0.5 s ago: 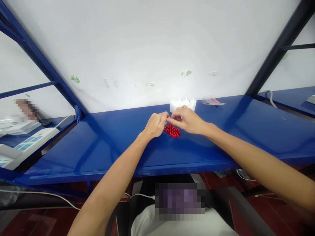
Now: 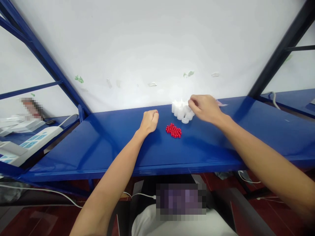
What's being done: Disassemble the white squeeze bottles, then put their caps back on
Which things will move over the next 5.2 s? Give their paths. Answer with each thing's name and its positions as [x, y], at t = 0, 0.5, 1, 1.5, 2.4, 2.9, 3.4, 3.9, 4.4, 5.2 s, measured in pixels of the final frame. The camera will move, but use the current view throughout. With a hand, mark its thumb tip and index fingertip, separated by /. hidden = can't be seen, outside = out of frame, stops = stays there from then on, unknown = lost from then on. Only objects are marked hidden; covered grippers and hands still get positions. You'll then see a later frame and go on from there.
left hand: [156, 113]/[157, 121] [152, 112]/[156, 114] [163, 111]/[165, 120] [171, 115]/[169, 123] [151, 113]/[151, 119] [152, 116]/[153, 122] [152, 116]/[154, 122] [166, 117]/[167, 123] [160, 115]/[159, 124] [162, 115]/[165, 120]
right hand: [190, 102]/[191, 108] [186, 111]/[190, 115] [173, 114]/[176, 115] [172, 117]/[176, 124] [180, 123]/[187, 125] [182, 127]/[186, 128] [181, 129]/[183, 130] [170, 122]/[171, 122] [185, 107]/[186, 112] [185, 108]/[187, 109]

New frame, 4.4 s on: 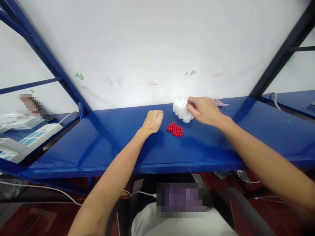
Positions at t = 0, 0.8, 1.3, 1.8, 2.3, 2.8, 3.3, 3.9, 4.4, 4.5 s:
white squeeze bottle: hidden [194, 120] [214, 130] [194, 107] [192, 113] [192, 114] hidden hidden hidden hidden
left hand: [161, 113]/[161, 122] [164, 114]/[166, 118] [167, 115]/[166, 122] [167, 116]/[165, 123] [166, 116]/[164, 124] [167, 116]/[164, 124] [173, 115]/[169, 127] [165, 112]/[162, 123] [167, 114]/[164, 125] [169, 115]/[165, 124]
right hand: [188, 106]/[188, 111] [187, 107]/[189, 108] [198, 126]/[209, 124] [191, 108]/[189, 108] [188, 107]/[189, 109] [187, 109]/[187, 108] [174, 124]/[176, 125] [183, 125]/[192, 128] [184, 132]/[189, 133] [183, 128]/[188, 131]

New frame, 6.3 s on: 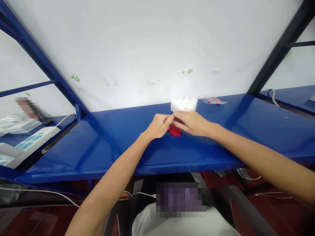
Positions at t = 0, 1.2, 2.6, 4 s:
left hand: [174, 115]/[169, 128] [164, 115]/[162, 125] [161, 114]/[159, 122] [161, 124]/[167, 122]
right hand: [173, 122]/[175, 124] [185, 128]/[187, 130] [183, 102]/[190, 108] [184, 112]/[183, 113]

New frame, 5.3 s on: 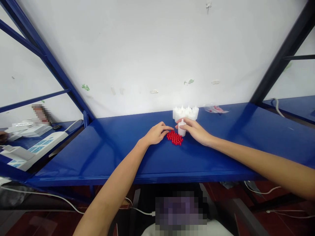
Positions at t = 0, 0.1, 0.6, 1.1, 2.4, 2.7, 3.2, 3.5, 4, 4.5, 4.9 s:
white squeeze bottle: [182, 129] [182, 129] [192, 127] [188, 132] [185, 131] [186, 132] [185, 130] stops
left hand: [168, 131]/[174, 129] [169, 131]/[173, 130] [172, 123]/[171, 122] [183, 129]/[184, 127] [157, 119]/[155, 122] [156, 121]/[152, 123] [168, 137]/[169, 135] [165, 138]/[168, 136] [168, 138]/[167, 137] [170, 133]/[167, 135] [179, 133]/[181, 131]
right hand: [181, 125]/[177, 124] [180, 125]/[176, 123] [190, 122]/[186, 125] [183, 125]/[186, 135] [181, 127]/[181, 133] [180, 126]/[182, 134] [181, 123]/[182, 133] [181, 123]/[182, 132] [181, 124]/[181, 131] [182, 123]/[183, 133] [178, 131]/[180, 138]

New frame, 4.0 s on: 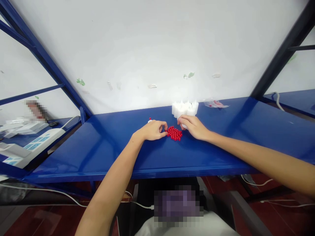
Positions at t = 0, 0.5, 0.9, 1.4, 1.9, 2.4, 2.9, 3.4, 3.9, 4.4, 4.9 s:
white nozzle cap with red tip: hidden hidden hidden hidden [157, 108] [149, 114] [146, 119] [153, 135] [153, 135] [158, 136] [144, 108]
left hand: [167, 134]/[166, 133] [169, 128]/[166, 130] [178, 128]/[179, 126] [180, 131]/[181, 129] [157, 108]/[155, 114] [148, 110]/[142, 119] [150, 111]/[143, 120] [154, 112]/[148, 120] [161, 116]/[153, 125] [160, 125]/[158, 130] [146, 100]/[144, 106]
right hand: [179, 119]/[179, 126] [181, 118]/[182, 128] [176, 126]/[179, 133] [181, 129]/[185, 134] [181, 119]/[177, 123] [180, 116]/[185, 128] [181, 116]/[184, 127] [177, 120]/[179, 128] [177, 122]/[180, 128] [177, 124]/[180, 130] [177, 126]/[178, 131]

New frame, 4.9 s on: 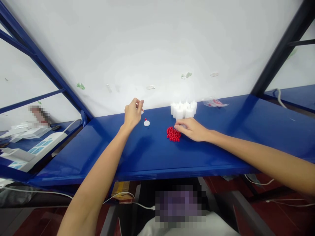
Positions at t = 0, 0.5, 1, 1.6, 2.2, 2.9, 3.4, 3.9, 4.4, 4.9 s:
white squeeze bottle: hidden hidden [188, 127] [188, 132] [187, 125] hidden hidden hidden [185, 124] [197, 105]
white nozzle cap with red tip: [142, 111] [149, 119] [146, 121] [146, 121] [146, 121] [146, 121] [146, 121] [146, 121] hidden hidden
white nozzle cap: hidden hidden hidden hidden hidden hidden [106, 126] [140, 111] [146, 116] [145, 118]
left hand: [145, 102]/[143, 108] [153, 114]/[151, 117] [183, 124]/[181, 124] [185, 130]/[185, 128] [137, 109]/[141, 109] [112, 123]/[109, 126] [109, 125]/[104, 123] [141, 111]/[140, 111] [148, 117]/[148, 113] [144, 115]/[143, 114]
right hand: [175, 127]/[177, 132] [175, 127]/[177, 132] [180, 117]/[184, 130] [179, 127]/[180, 134] [181, 118]/[180, 123] [176, 126]/[179, 132] [175, 129]/[178, 135] [176, 129]/[178, 134] [183, 119]/[182, 125] [197, 97]/[194, 99]

